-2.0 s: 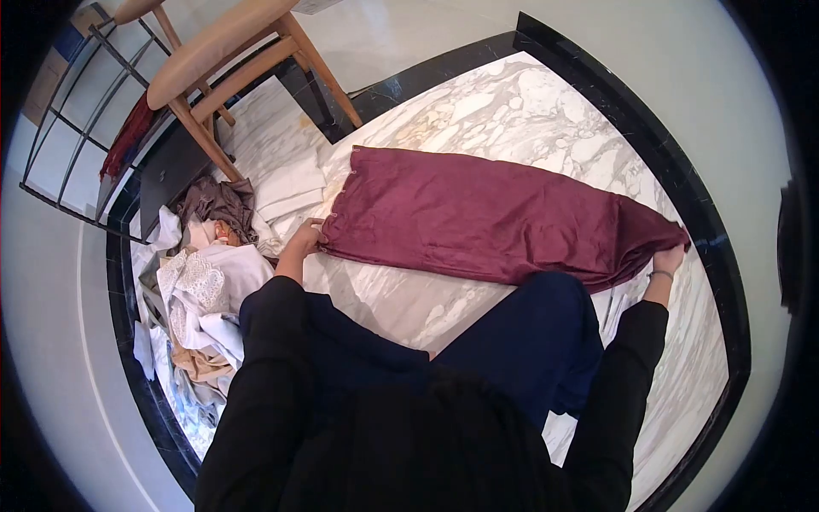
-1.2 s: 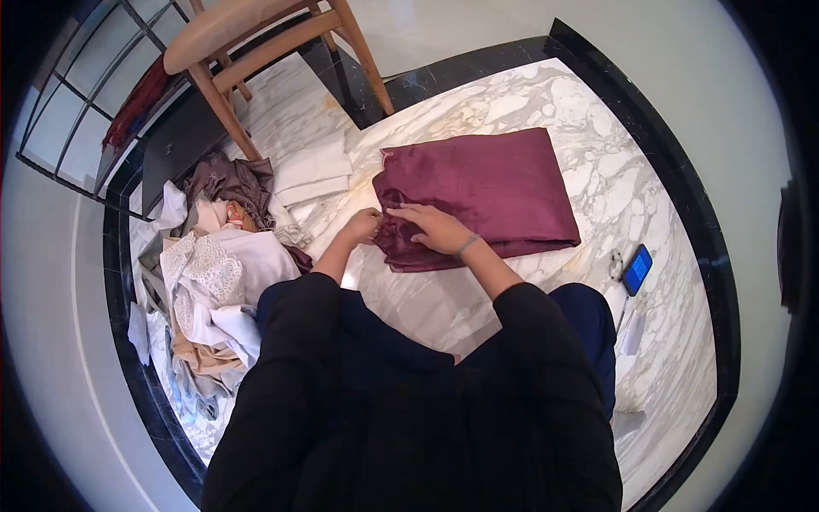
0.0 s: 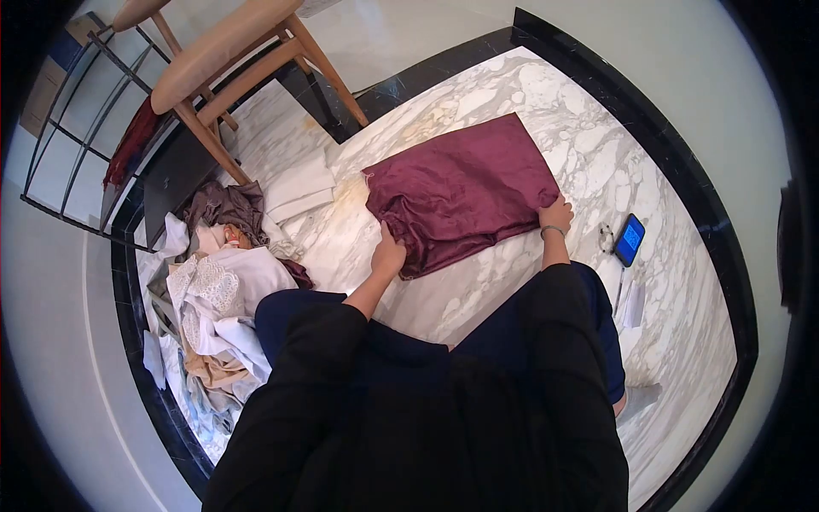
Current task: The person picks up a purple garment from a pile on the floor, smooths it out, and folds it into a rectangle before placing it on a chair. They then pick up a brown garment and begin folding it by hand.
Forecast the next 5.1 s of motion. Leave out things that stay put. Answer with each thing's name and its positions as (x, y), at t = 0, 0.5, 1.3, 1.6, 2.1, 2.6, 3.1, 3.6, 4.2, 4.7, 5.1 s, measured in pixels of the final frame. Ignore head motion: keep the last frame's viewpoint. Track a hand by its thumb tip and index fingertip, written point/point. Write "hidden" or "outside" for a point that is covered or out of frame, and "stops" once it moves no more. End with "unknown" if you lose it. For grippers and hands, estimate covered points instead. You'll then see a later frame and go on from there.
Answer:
purple satin trousers: (463, 192) (465, 190) (419, 199) (419, 204) (421, 217) (427, 245) (429, 246) (429, 248) (422, 231) (429, 197) (429, 206)
right hand: (538, 208)/(560, 196) (549, 206)/(558, 216) (417, 262)/(413, 248) (412, 274)/(411, 260) (444, 238)/(449, 218) (459, 229)/(470, 221) (469, 213)/(480, 214) (472, 221)/(483, 222) (466, 200)/(464, 196) (472, 209)/(464, 199) (473, 221)/(463, 216)

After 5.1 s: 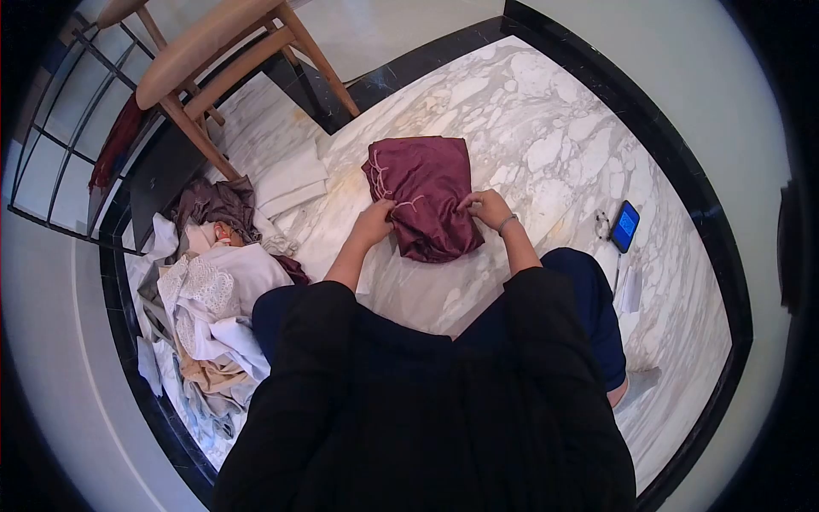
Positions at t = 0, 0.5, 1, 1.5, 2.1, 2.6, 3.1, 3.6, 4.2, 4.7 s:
purple satin trousers: (426, 196) (425, 199) (427, 205) (428, 216) stops
left hand: (391, 222)/(395, 203) (382, 204)/(375, 200) (388, 196)/(380, 196) (387, 201)/(377, 200) (424, 216)/(417, 196) (424, 222)/(417, 199) (417, 218)/(407, 193) (431, 229)/(424, 203) (424, 227)/(418, 202) (420, 224)/(406, 199)
right hand: (471, 210)/(461, 205) (471, 200)/(472, 197) (457, 196)/(464, 196) (466, 195)/(476, 199) (422, 218)/(422, 190) (422, 224)/(423, 196) (437, 210)/(445, 184) (429, 208)/(431, 184) (426, 221)/(427, 196) (438, 214)/(445, 189)

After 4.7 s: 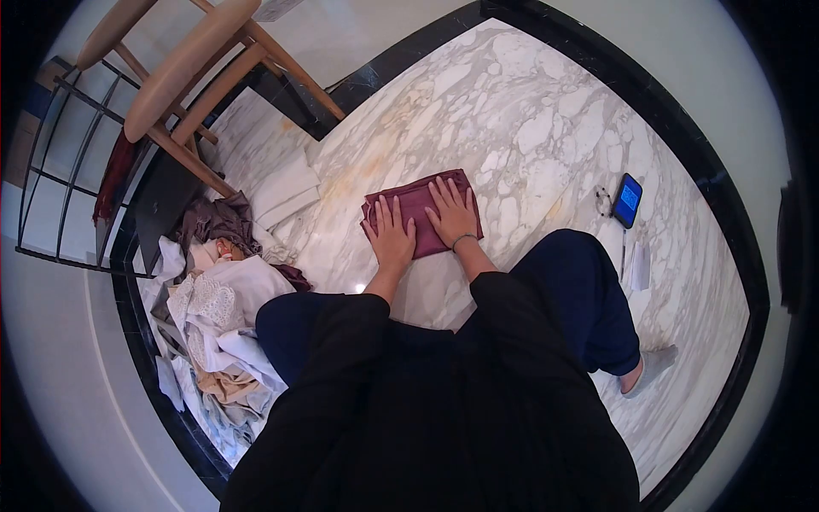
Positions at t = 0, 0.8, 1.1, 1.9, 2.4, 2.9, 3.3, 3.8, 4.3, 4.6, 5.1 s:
purple satin trousers: (421, 216) (420, 217) (422, 220) (328, 159) (147, 34) (159, 62) stops
purple embroidered scarf: (294, 278) (294, 278) (294, 278) (294, 278) (294, 278) (294, 278) (294, 278) (294, 278) (299, 279) (301, 279) (317, 245)
left hand: (412, 220)/(395, 196) (380, 212)/(352, 201) (392, 220)/(371, 214) (277, 183)/(288, 170) (252, 210)/(256, 200) (259, 206)/(264, 196) (243, 214)/(248, 206) (214, 224)/(221, 215) (290, 274)/(280, 268) (291, 270)/(290, 261) (299, 199)/(300, 190)
right hand: (429, 208)/(433, 182) (452, 203)/(475, 180) (450, 223)/(465, 215) (350, 137)/(332, 143) (138, 11)/(132, 18) (147, 44)/(146, 55) (258, 176)/(267, 163) (434, 279)/(413, 242) (436, 264)/(429, 238) (435, 265)/(432, 243) (426, 261)/(428, 225)

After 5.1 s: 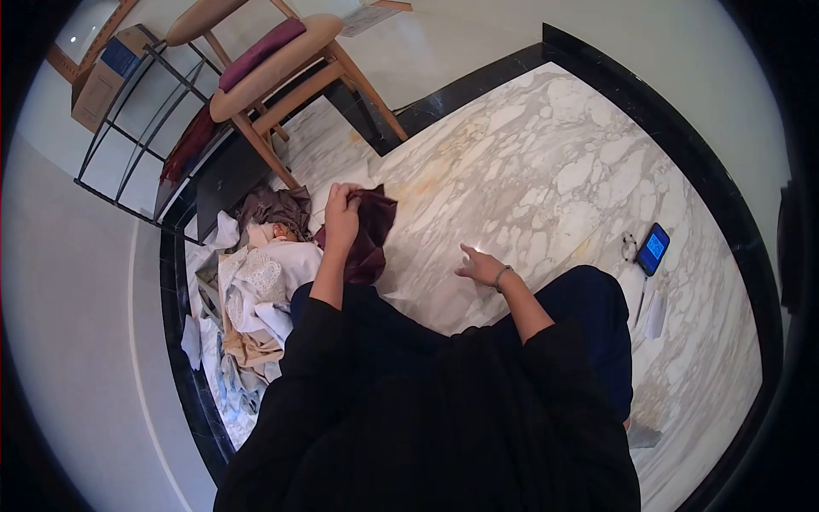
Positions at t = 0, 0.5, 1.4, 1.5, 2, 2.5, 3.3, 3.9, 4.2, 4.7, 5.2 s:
purple embroidered scarf: (365, 236) (487, 254) (456, 231) (458, 234) (459, 231) (434, 227) (438, 217) (437, 214) (437, 219) (436, 216) (431, 214)
left hand: (357, 198)/(359, 190) (489, 226)/(509, 214) (420, 226)/(409, 206) (434, 240)/(423, 209) (415, 204)/(413, 200) (371, 190)/(365, 178) (451, 229)/(449, 221) (413, 199)/(416, 188) (426, 226)/(436, 193) (433, 213)/(445, 197) (431, 222)/(437, 215)
right hand: (455, 274)/(464, 244) (457, 259)/(472, 222) (504, 262)/(512, 244) (498, 263)/(505, 252) (507, 198)/(504, 189) (494, 234)/(493, 222) (490, 205)/(494, 185) (491, 206)/(494, 195) (487, 209)/(489, 197) (483, 216)/(480, 199) (468, 234)/(470, 201)

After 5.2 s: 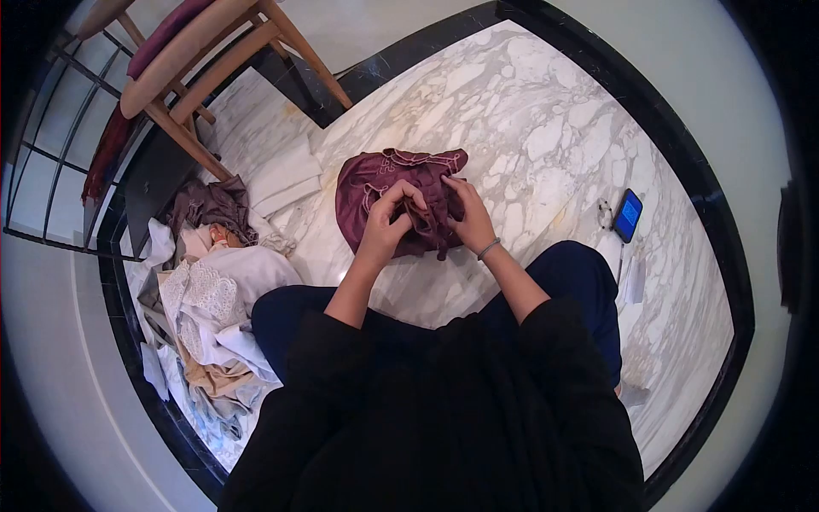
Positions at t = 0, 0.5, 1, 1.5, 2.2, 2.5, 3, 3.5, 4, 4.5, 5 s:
purple embroidered scarf: (407, 202) (398, 214) (382, 231) (353, 240) (401, 123) (444, 191) (454, 232) (740, 121) (501, 207) (482, 227) (488, 226)
left hand: (412, 215)/(420, 206) (375, 239)/(391, 241) (331, 184)/(335, 161) (179, 206)/(182, 194) (38, 260)/(38, 253) (121, 276)/(120, 270) (159, 173)/(171, 170) unknown
right hand: (445, 217)/(446, 179) (425, 223)/(431, 184) (426, 228)/(422, 208) (433, 226)/(428, 206) (716, 120)/(720, 93) (675, 230)/(669, 212) (679, 130)/(661, 122) unknown

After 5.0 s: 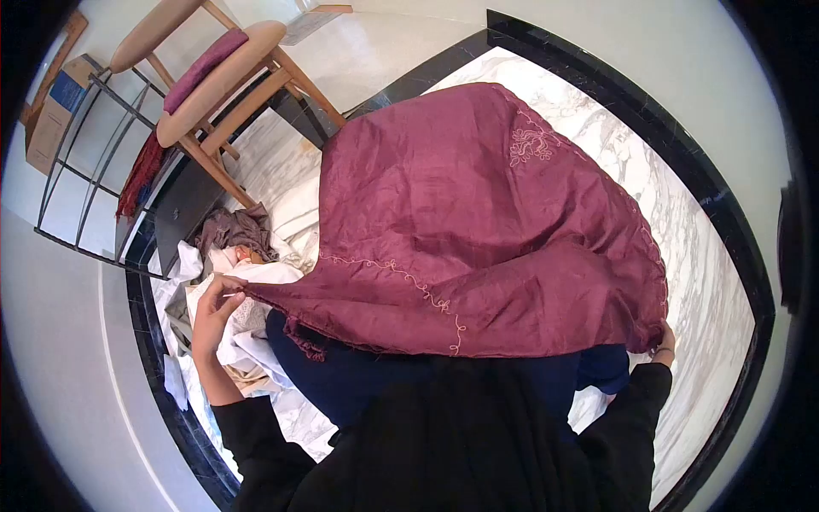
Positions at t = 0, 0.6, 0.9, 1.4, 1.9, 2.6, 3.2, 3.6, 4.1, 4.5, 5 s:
purple embroidered scarf: (471, 230) (474, 223) (456, 193) (440, 196) (438, 195) (440, 197) (440, 198) (437, 201) (423, 197) (366, 218) (348, 137)
left hand: (243, 294)/(240, 288) (331, 216)/(336, 211) (416, 241)/(419, 228) (415, 232)/(419, 223) (421, 235)/(423, 227) (419, 233)/(418, 226) (416, 230)/(420, 222) (332, 194)/(332, 192) (268, 207)/(271, 201) (125, 290)/(129, 271) unknown
right hand: (662, 317)/(656, 328) (624, 172)/(621, 161) (453, 215)/(454, 208) (438, 226)/(434, 225) (437, 226)/(435, 220) (439, 229)/(438, 223) (433, 236)/(429, 225) (514, 237)/(505, 219) (575, 251)/(564, 242) (642, 292)/(651, 295) unknown

